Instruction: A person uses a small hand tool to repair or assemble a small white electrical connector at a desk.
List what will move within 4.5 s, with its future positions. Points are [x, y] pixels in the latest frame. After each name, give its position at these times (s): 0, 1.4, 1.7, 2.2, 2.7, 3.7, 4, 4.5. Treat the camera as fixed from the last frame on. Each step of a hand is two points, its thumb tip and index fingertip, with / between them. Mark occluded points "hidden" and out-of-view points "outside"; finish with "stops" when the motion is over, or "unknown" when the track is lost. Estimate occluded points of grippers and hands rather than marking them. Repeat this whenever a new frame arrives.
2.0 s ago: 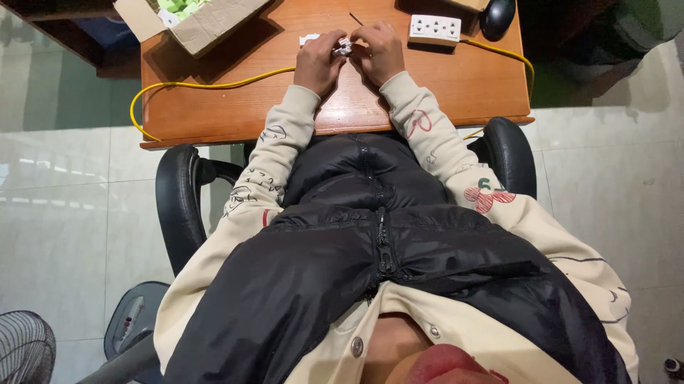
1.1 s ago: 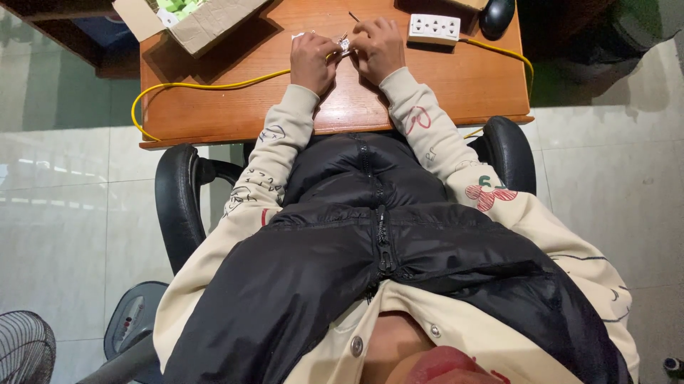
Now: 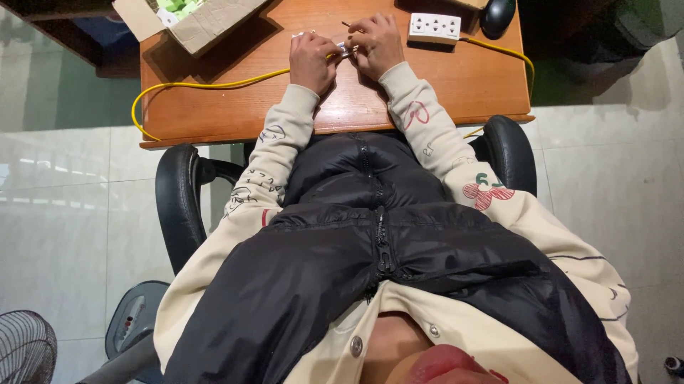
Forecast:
white electrical plug: [344, 49] [339, 49] [339, 50] [344, 48] [343, 46] [338, 44] [330, 34] [348, 37]
white plug cover: hidden [308, 37] [311, 38] [341, 45] [342, 44] hidden hidden hidden
left hand: [339, 53]/[341, 53] [301, 45]/[298, 33] [306, 44]/[306, 28] [340, 55]/[340, 36] [342, 56]/[336, 44] [332, 50]/[334, 42] [327, 44]/[328, 30] [348, 49]/[346, 38]
right hand: [353, 44]/[349, 47] [350, 43]/[347, 45] [350, 44]/[347, 45] [352, 38]/[348, 42] [345, 45]/[348, 40] [342, 52]/[353, 23] [356, 66]/[361, 57] [345, 44]/[349, 43]

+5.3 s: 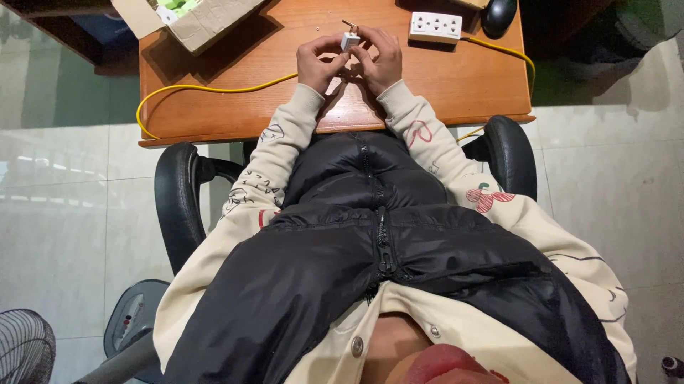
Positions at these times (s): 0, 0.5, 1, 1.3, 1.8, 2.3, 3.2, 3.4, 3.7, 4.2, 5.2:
white electrical plug: [351, 42] [356, 40] [356, 40] [356, 41] [352, 42] [350, 43] [326, 26] [323, 25] [320, 22] [328, 27] [329, 30]
yellow and red screwdriver: [347, 23] [347, 23] [347, 23] [347, 23] [347, 23] [347, 23] [361, 53] [368, 50] [370, 38] [365, 41] [371, 47]
left hand: [351, 52]/[349, 39] [322, 32]/[316, 19] [321, 29]/[316, 28] [326, 31]/[322, 33] [346, 32]/[343, 42] [347, 34]/[349, 42] [333, 36]/[324, 31] [328, 34]/[319, 30] [327, 32]/[317, 29] [333, 40]/[324, 34] [334, 42]/[326, 37]
right hand: [350, 44]/[354, 28] [356, 41]/[359, 28] [357, 42]/[360, 29] [356, 42]/[359, 29] [353, 44]/[357, 31] [351, 45]/[354, 33] [364, 44]/[362, 35] [373, 53]/[374, 43] [379, 39]/[376, 37] [372, 40]/[370, 36] [367, 46]/[378, 45]

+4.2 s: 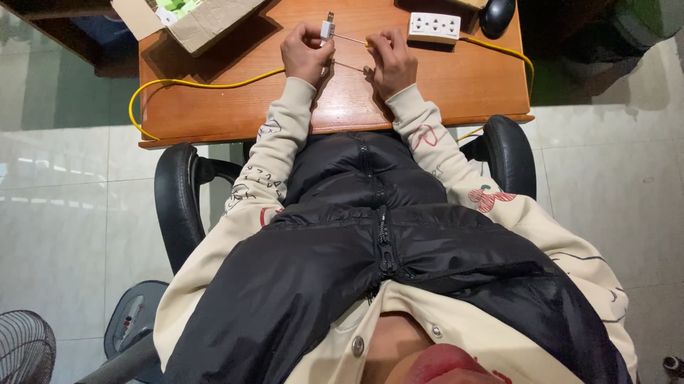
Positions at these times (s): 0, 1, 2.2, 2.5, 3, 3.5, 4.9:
right hand: [371, 41]/[370, 38] [366, 47]/[377, 46] [363, 46]/[379, 50] [362, 47]/[380, 50] [362, 50]/[377, 51] [365, 45]/[380, 48] [365, 47]/[378, 44]

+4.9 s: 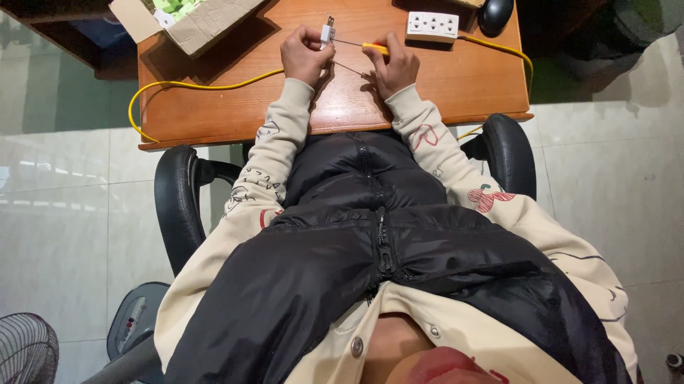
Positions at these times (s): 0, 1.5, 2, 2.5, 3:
white electrical plug: [327, 33] [327, 34] [327, 35] [316, 24] [318, 25]
yellow and red screwdriver: [367, 46] [365, 47] [364, 48] [352, 22] [348, 17]
left hand: [331, 46]/[323, 41] [332, 46]/[323, 43] [331, 46]/[323, 42] [322, 33]/[313, 29] [325, 35]/[316, 30]
right hand: [362, 46]/[375, 43] [360, 47]/[374, 47] [358, 48]/[374, 51] [358, 27]/[356, 18] [368, 30]/[370, 10]

